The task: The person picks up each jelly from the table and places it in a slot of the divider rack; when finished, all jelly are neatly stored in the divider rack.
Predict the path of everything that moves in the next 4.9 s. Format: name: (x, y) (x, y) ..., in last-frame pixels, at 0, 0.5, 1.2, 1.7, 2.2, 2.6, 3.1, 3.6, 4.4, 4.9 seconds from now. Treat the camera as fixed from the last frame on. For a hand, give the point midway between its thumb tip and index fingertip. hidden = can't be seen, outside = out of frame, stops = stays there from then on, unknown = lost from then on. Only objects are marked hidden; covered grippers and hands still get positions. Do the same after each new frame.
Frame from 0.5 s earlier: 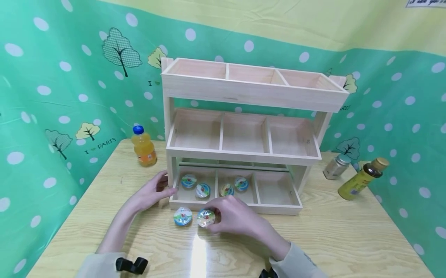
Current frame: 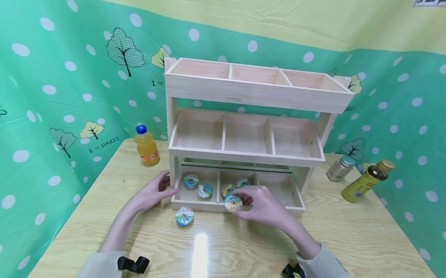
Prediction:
orange jelly cup: (233, 203) (262, 187) (269, 190) (269, 195) stops
right hand: (230, 206) (260, 190) (267, 193) (267, 198) (266, 199) (266, 195) (248, 183) (207, 192) (181, 210) (179, 219)

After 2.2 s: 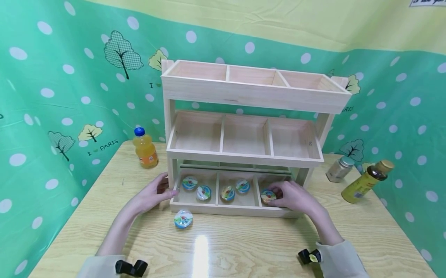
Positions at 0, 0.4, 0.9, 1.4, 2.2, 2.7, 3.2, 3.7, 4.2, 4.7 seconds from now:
blue-lidded jelly cup: (183, 219) (183, 219) (183, 219) (183, 219) (183, 219) (183, 220) (181, 222) (180, 225) (182, 225) (201, 217)
right hand: (265, 200) (265, 196) (247, 185) (206, 194) (179, 212) (177, 222) (172, 221) (173, 226) (174, 223) (195, 218)

